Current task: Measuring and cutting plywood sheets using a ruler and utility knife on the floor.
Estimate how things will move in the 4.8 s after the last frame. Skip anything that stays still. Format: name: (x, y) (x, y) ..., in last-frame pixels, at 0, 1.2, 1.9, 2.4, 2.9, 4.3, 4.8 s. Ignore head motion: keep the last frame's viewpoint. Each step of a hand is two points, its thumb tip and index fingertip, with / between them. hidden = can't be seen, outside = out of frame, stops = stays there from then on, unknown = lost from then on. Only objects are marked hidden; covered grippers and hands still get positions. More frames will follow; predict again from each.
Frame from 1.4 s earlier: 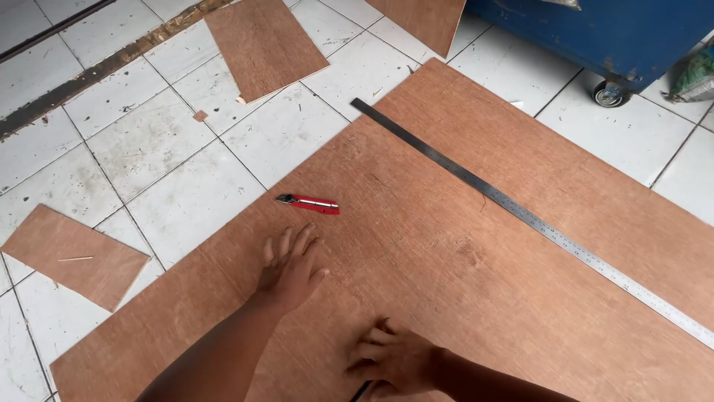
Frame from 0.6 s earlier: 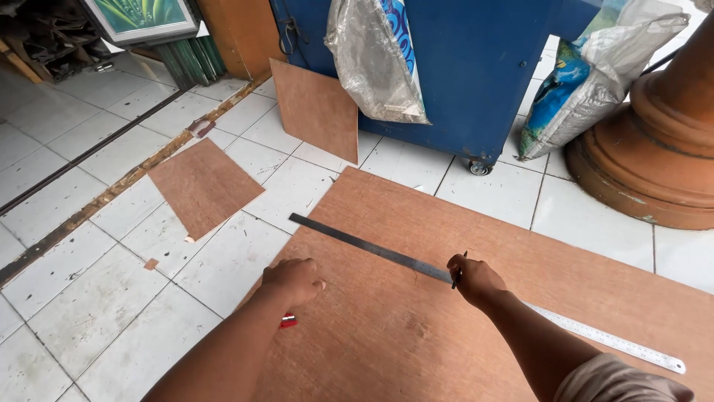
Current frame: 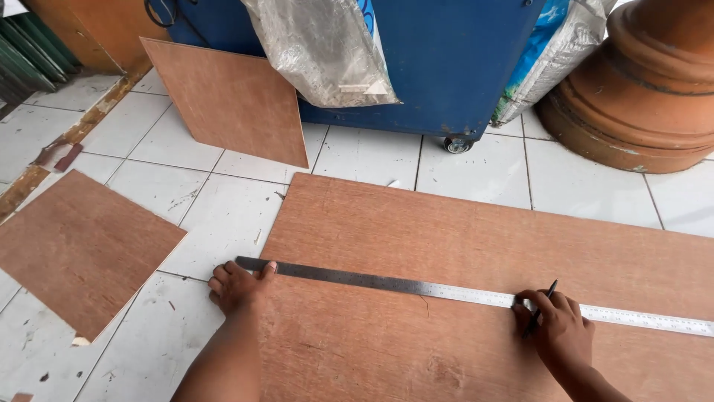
long steel ruler: (502, 299) (492, 288) (488, 279) (484, 277) (483, 277) (488, 238) (487, 236)
black pencil: (541, 307) (536, 295) (464, 247) (452, 248) (457, 243) (467, 195) (463, 199)
left hand: (273, 264)/(233, 271) (305, 242)/(263, 241) (303, 240)/(264, 237) (303, 240)/(265, 241) (304, 240)/(263, 233) (318, 202)/(275, 196) (321, 202)/(279, 196)
right hand: (519, 308)/(521, 299) (508, 296)/(519, 286) (443, 240)/(436, 252) (434, 246)/(436, 256) (435, 242)/(434, 254) (453, 190)/(446, 204) (444, 197)/(442, 213)

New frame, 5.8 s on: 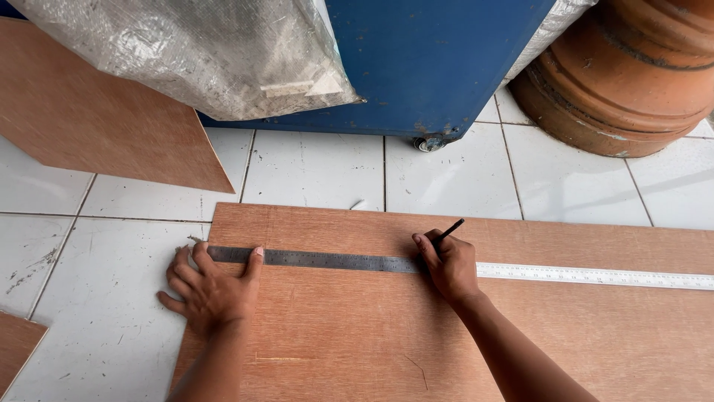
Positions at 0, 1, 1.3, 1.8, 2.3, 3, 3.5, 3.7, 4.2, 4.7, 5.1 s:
long steel ruler: (480, 270) (478, 270) (479, 272) (493, 273) (498, 342) outside outside outside outside outside outside
black pencil: (443, 236) (442, 238) (442, 237) (462, 248) (465, 332) outside outside outside outside outside outside
left hand: (261, 255)/(200, 245) (254, 253)/(203, 260) (255, 252)/(203, 261) (253, 253)/(202, 259) (275, 292)/(246, 261) outside outside outside outside outside outside
right hand: (417, 237)/(423, 253) (417, 238)/(421, 252) (417, 239)/(422, 253) (447, 230)/(441, 230) (437, 333)/(447, 314) outside outside outside outside outside outside

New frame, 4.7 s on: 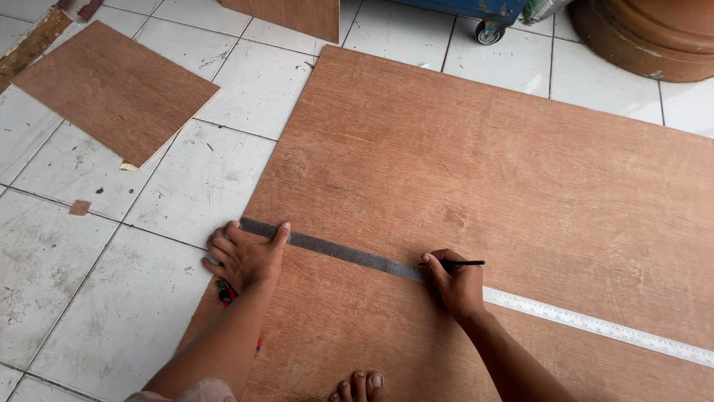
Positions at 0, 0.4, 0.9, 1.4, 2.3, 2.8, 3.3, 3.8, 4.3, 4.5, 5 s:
long steel ruler: (482, 294) (483, 295) (482, 294) (488, 296) (496, 333) (487, 325) outside outside outside outside outside
black pencil: (453, 264) (453, 262) (451, 264) (458, 260) (478, 331) (468, 325) outside outside outside outside outside
left hand: (287, 225)/(239, 229) (287, 226)/(238, 228) (287, 226)/(238, 228) (288, 227)/(238, 228) outside outside outside outside outside outside outside
right hand: (423, 256)/(424, 260) (424, 257)/(427, 265) (424, 259)/(427, 266) (430, 253)/(429, 266) (466, 324)/(460, 334) (448, 320)/(455, 304) (459, 400)/(481, 392) (464, 384)/(488, 380) outside outside outside

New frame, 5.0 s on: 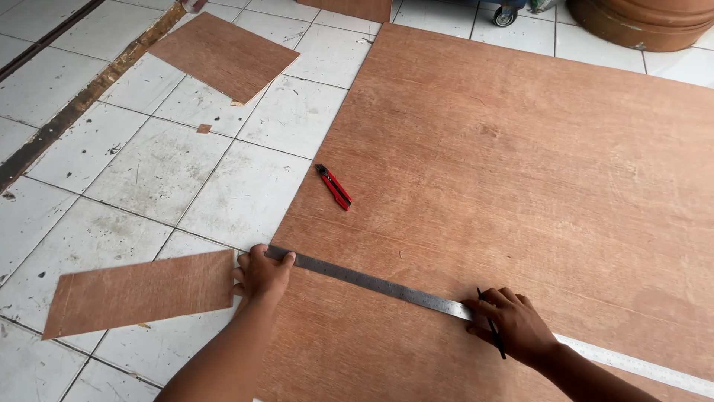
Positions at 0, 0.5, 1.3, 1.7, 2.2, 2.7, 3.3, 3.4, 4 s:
long steel ruler: (491, 319) (496, 323) (494, 329) (494, 331) (492, 330) (491, 330) (499, 332) (497, 329) (495, 243)
black pencil: (491, 323) (500, 326) (465, 317) (471, 299) (468, 292) (467, 294) (482, 288) (479, 294) (505, 224)
left hand: (293, 254)/(268, 251) (306, 255)/(266, 250) (310, 259)/(266, 250) (304, 256)/(265, 250) (304, 256)/(265, 250) (304, 256)/(266, 251) (306, 264)/(271, 253) (322, 272)/(294, 259) (397, 242)/(383, 222)
right hand: (469, 330)/(465, 305) (484, 329)/(478, 306) (450, 304)/(443, 284) (441, 294)/(437, 291) (440, 293)/(437, 299) (439, 294)/(437, 298) (451, 283)/(445, 292) (463, 293)/(448, 289) (466, 224)/(467, 231)

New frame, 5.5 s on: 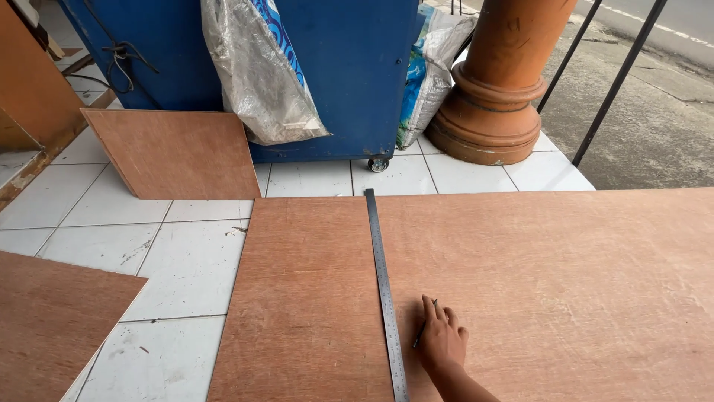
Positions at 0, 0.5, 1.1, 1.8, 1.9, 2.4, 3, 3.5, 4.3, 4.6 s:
long steel ruler: hidden (395, 355) (386, 324) (389, 287) (388, 282) (390, 280) (392, 323) (388, 336) (386, 325) (388, 329)
black pencil: (425, 324) (492, 345) stops
red utility knife: hidden hidden (391, 274) (427, 249) (427, 255) (427, 251) (417, 256) (451, 332) (394, 364) (394, 368)
right hand: (430, 331)/(426, 296) (400, 374)/(410, 385) (396, 296)/(388, 304) (424, 276)/(433, 268) (426, 275)/(435, 264) (425, 275)/(433, 268) (422, 280)/(429, 286) (445, 352)/(442, 353) (391, 387)/(397, 375) (394, 395)/(397, 374)

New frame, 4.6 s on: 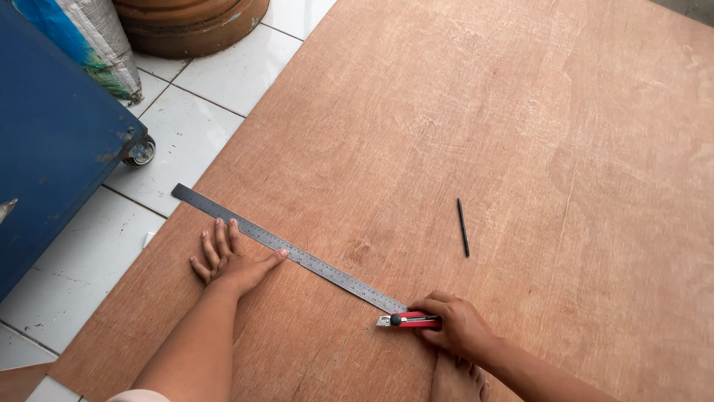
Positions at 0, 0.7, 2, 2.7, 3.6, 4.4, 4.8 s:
long steel ruler: (366, 294) (352, 288) (319, 266) (324, 268) (321, 265) (293, 253) (292, 254)
red utility knife: (412, 320) (412, 264) (300, 189) (298, 188) (300, 188) (196, 184) (192, 189)
left hand: (288, 253)/(227, 220) (287, 253)/(224, 219) (283, 250)/(242, 214) (286, 250)/(247, 213) (286, 250)/(230, 215) (259, 239)/(205, 208) (256, 241)/(208, 210)
right hand: (423, 327)/(408, 312) (407, 269)/(407, 270) (304, 205)/(303, 205) (302, 203)/(301, 205) (304, 202)/(301, 202) (210, 191)/(190, 174) (207, 198)/(192, 183)

